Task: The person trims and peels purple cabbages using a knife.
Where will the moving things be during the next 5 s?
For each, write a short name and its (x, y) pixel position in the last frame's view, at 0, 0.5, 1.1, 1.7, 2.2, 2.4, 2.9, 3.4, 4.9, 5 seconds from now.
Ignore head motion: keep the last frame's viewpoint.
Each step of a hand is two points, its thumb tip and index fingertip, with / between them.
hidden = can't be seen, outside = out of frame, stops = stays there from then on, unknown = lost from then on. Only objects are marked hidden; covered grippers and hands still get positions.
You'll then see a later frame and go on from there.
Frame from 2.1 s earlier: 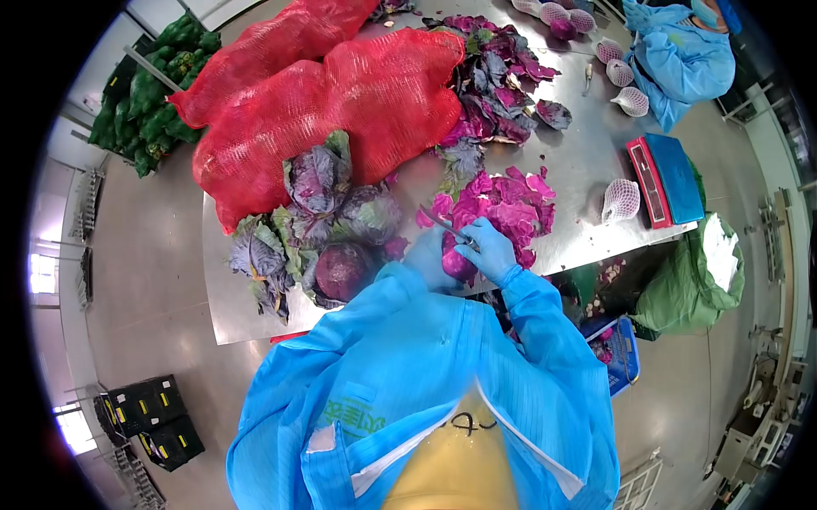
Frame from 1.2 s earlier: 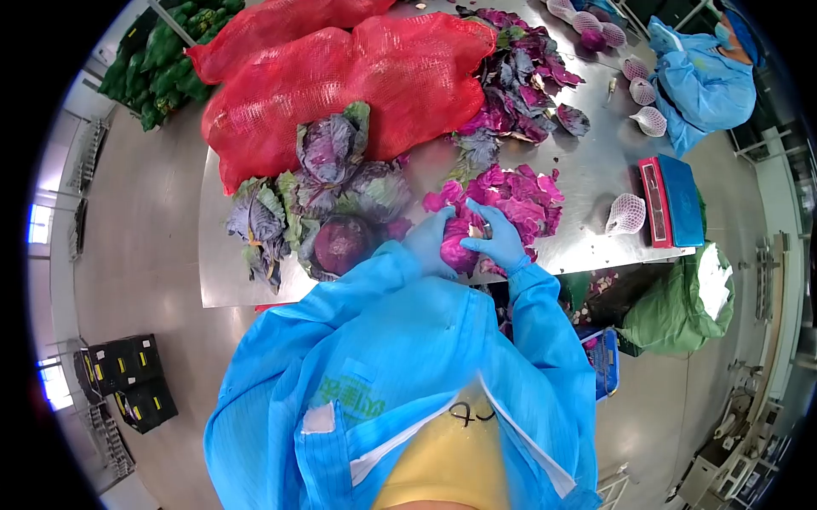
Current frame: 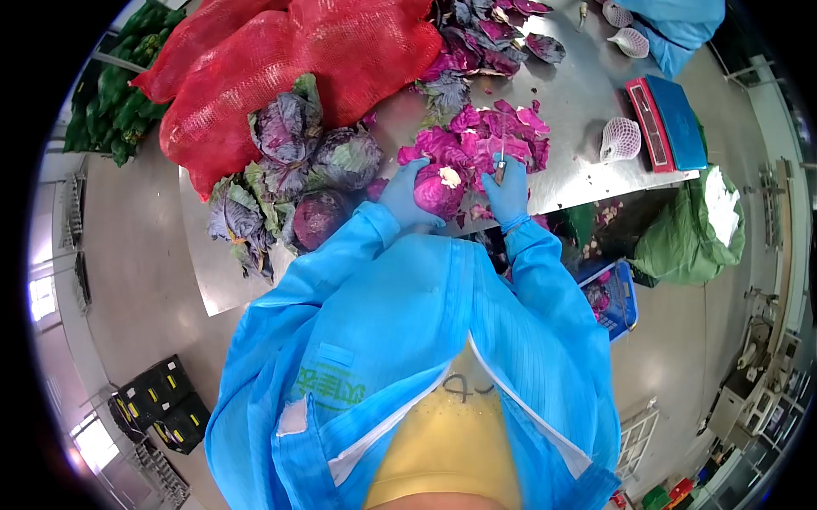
curved paring knife: (502, 153) (447, 182) (446, 202) (495, 144) (464, 175) (463, 176) (458, 166) (581, 202) (503, 113) (489, 117)
peeled purple cabbage: (438, 190) (437, 203) (442, 211) (429, 200) (430, 195) (429, 191) (455, 180) (553, 119) (598, 100) (598, 100)
pile of magenta cabbage leaves: (489, 140) (489, 140) (489, 140) (489, 140) (489, 140) (489, 140) (489, 140) (489, 140) (481, 165) (478, 164)
left hand: (440, 224)/(429, 160) (430, 232)/(441, 170) (443, 244)/(446, 176) (436, 242)/(434, 160) (434, 227)/(419, 155) (434, 232)/(417, 153) (446, 218)/(452, 141) (562, 118)/(555, 109) (474, 206)/(472, 129) (471, 206)/(476, 134)
right hand: (483, 175)/(501, 156) (476, 197)/(488, 195) (474, 217)/(490, 207) (507, 171)/(516, 165) (444, 215)/(446, 168) (442, 209)/(453, 175) (466, 196)/(481, 178) (560, 216)/(565, 206) (497, 124)/(505, 110) (491, 135)/(501, 119)

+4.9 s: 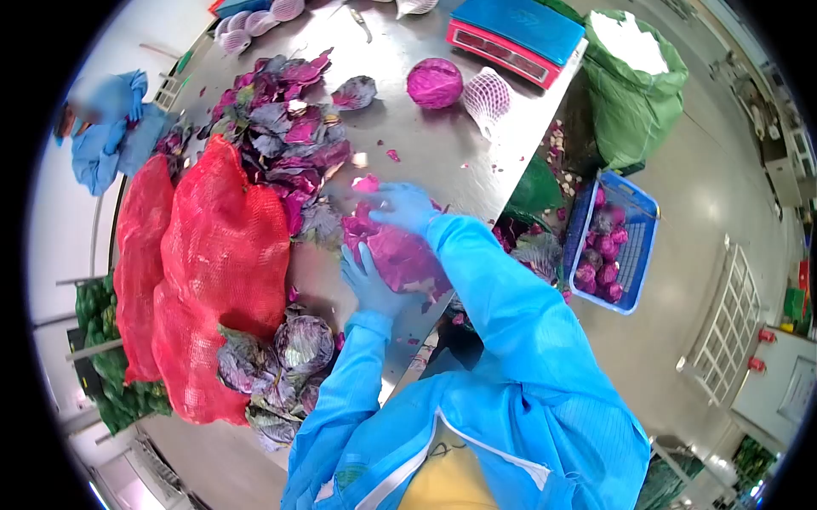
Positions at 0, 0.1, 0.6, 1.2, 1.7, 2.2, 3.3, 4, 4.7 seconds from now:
curved paring knife: (368, 200) (361, 215) (500, 262) (569, 294) (532, 307) outside (411, 497) (381, 294) (382, 267)
dark purple cabbage: (323, 396) (323, 396) (323, 396) (323, 396) (323, 396) (325, 389) (326, 387) (395, 300) (384, 293)
pile of magenta cabbage leaves: (398, 251) (397, 251) (502, 280) (508, 260) stops
left hand: (421, 292)/(357, 243) (421, 292)/(365, 240) (478, 298)/(481, 286) (498, 274)/(493, 278) (490, 319)/(496, 300) (352, 397)/(317, 425) (352, 402)/(300, 410) (358, 328)/(387, 298) (398, 333)/(340, 302)
right hand: (371, 217)/(369, 193) (376, 229)/(373, 204) (508, 278)/(512, 257) (558, 295)/(566, 271) (567, 319)/(557, 296) outside (479, 478)/(423, 470) (401, 335)/(391, 278) (393, 308)/(391, 283)

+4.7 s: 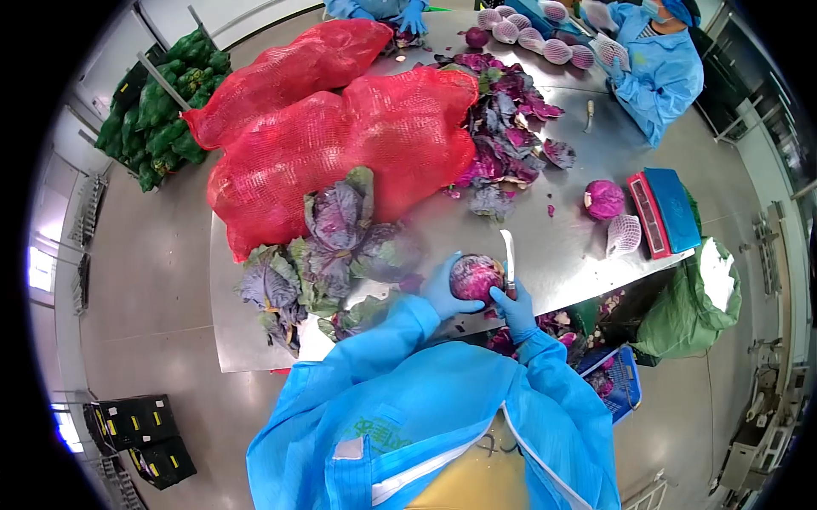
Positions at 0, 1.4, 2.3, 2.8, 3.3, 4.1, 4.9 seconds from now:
curved paring knife: (509, 261) (493, 290) (492, 275) (496, 269) (510, 269) (488, 272) (497, 256)
large grey-green cabbage leaf: hidden hidden hidden (486, 265) (491, 240) (527, 206) (527, 206)
left hand: (480, 308)/(456, 254) (480, 301)/(467, 248) (482, 297)/(469, 242) (470, 304)/(455, 250) (476, 295)/(471, 244) (481, 301)/(468, 245) (481, 304)/(469, 250)
right hand: (493, 290)/(498, 276) (497, 307)/(503, 304) (499, 297)/(500, 294) (488, 292)/(492, 292) (500, 269)/(506, 264) (490, 292)/(507, 271) (491, 273)/(500, 270)

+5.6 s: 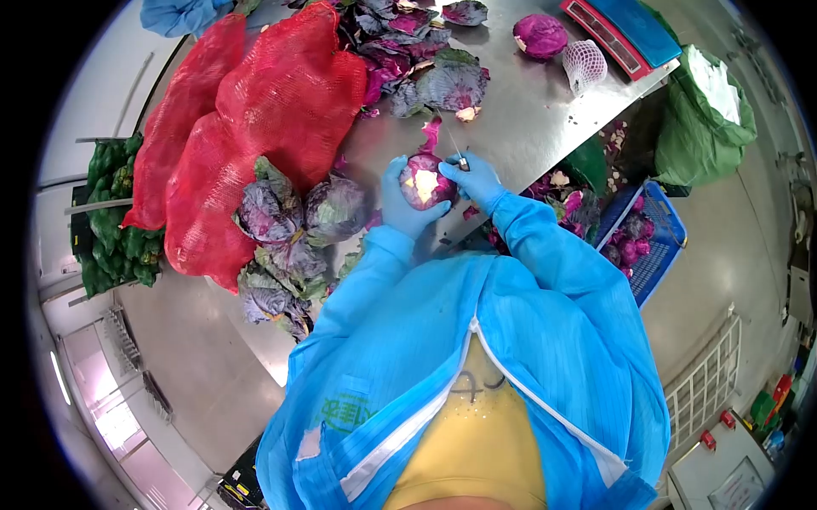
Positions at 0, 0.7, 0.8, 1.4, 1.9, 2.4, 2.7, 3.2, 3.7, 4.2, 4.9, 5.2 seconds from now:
curved paring knife: (457, 150) (505, 119) (524, 107) (408, 181) (473, 181) (429, 136) (420, 173) (433, 179) (438, 146) (447, 161) (481, 154) (465, 163)
dark purple cabbage: (428, 182) (420, 190) (422, 196) (414, 210) (410, 207) (414, 191) (419, 191) (423, 188) (423, 191) (412, 202) (407, 206) (413, 203)
purple cabbage leaf: hidden (473, 151) (482, 133) (499, 113) stops
purple cabbage leaf: hidden hidden hidden hidden (453, 200) (467, 123) (467, 123) (467, 123) (467, 123) (467, 123) (467, 123) hidden
purple cabbage leaf: hidden hidden hidden hidden hidden hidden hidden hidden hidden (437, 176) (448, 172) (443, 141)
left hand: (445, 206)/(403, 162) (426, 216)/(388, 172) (425, 227)/(393, 178) (417, 207)/(395, 219) (413, 197)/(390, 190) (439, 214)/(385, 175) (441, 214)/(391, 171) (447, 209)/(396, 171) (444, 213)/(393, 175) (431, 224)/(381, 186) (410, 209)/(383, 196) (430, 218)/(381, 186)
right hand: (439, 168)/(448, 166) (490, 130)/(499, 132) (504, 117)/(514, 117) (426, 197)/(432, 185) (460, 181)/(466, 177) (438, 154)/(437, 126) (441, 188)/(439, 162) (446, 188)/(446, 164) (446, 171)/(455, 157) (431, 176)/(442, 146) (467, 163)/(472, 156) (439, 176)/(439, 141)

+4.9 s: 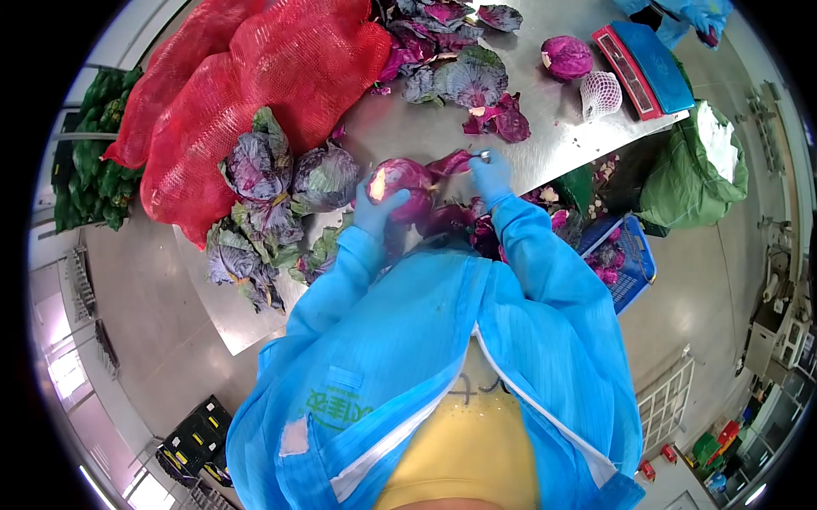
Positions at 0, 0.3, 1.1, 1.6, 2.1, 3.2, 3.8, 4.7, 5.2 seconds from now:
curved paring knife: (483, 154) (467, 160) (419, 177) (442, 155) (481, 135) (414, 159) (446, 176) (447, 156) (456, 166)
dark purple cabbage: (401, 190) (407, 188) (420, 183) (425, 187) (422, 191) (409, 187) (411, 187) (424, 183) (406, 185)
purple cabbage leaf: (451, 164) (463, 131) stops
left hand: (405, 193)/(378, 175) (423, 206)/(378, 164) (437, 210)/(391, 163) (441, 219)/(397, 166) (435, 224)/(397, 166) (422, 215)/(383, 164) (426, 212)/(388, 162) (445, 213)/(393, 162) (419, 205)/(366, 170)
right hand: (468, 160)/(473, 155) (442, 166)/(450, 132) (440, 195)/(440, 161) (441, 180)/(450, 156) (461, 150)/(475, 150) (426, 191)/(425, 166) (434, 194)/(439, 183) (432, 186)/(443, 186) (435, 184)/(448, 161)

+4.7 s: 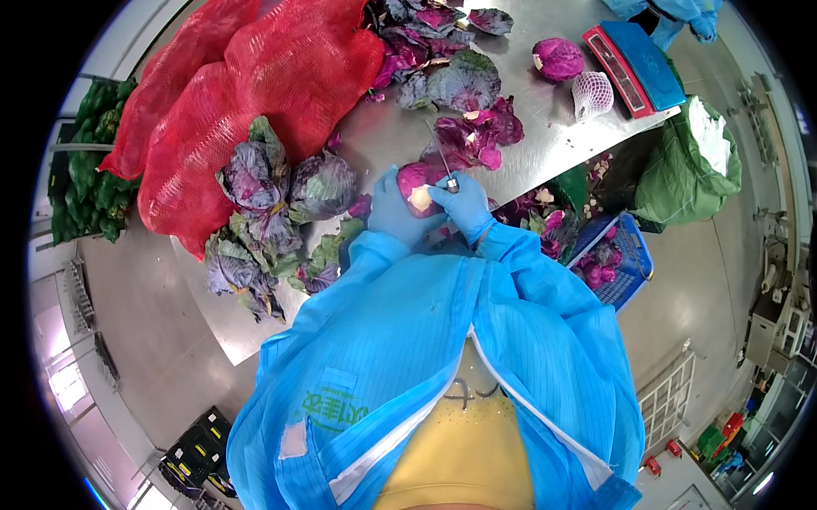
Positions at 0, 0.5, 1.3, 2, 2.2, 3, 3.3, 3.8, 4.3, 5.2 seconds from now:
curved paring knife: (443, 161) (451, 170) (479, 129) (435, 157) (429, 179) (415, 185) (414, 179) (427, 151) (470, 163) (400, 167)
dark purple cabbage: (421, 189) (403, 191) (410, 202) (411, 192) (403, 196) (418, 190) (420, 187) (426, 193) (411, 205) (398, 194)
left hand: (442, 217)/(389, 168) (417, 211)/(362, 177) (416, 232)/(397, 169) (402, 207)/(373, 168) (422, 211)/(372, 175) (435, 218)/(400, 171) (437, 218)/(401, 171) (435, 226)/(398, 170) (422, 239)/(392, 181) (414, 227)/(386, 170)
right hand: (429, 191)/(439, 191) (432, 189)/(443, 166) (465, 151)/(474, 143) (435, 183)/(436, 159) (434, 201)/(434, 172) (436, 196)/(430, 163) (433, 191)/(431, 162) (429, 173)/(439, 163) (452, 169)/(461, 154) (416, 206)/(420, 181)

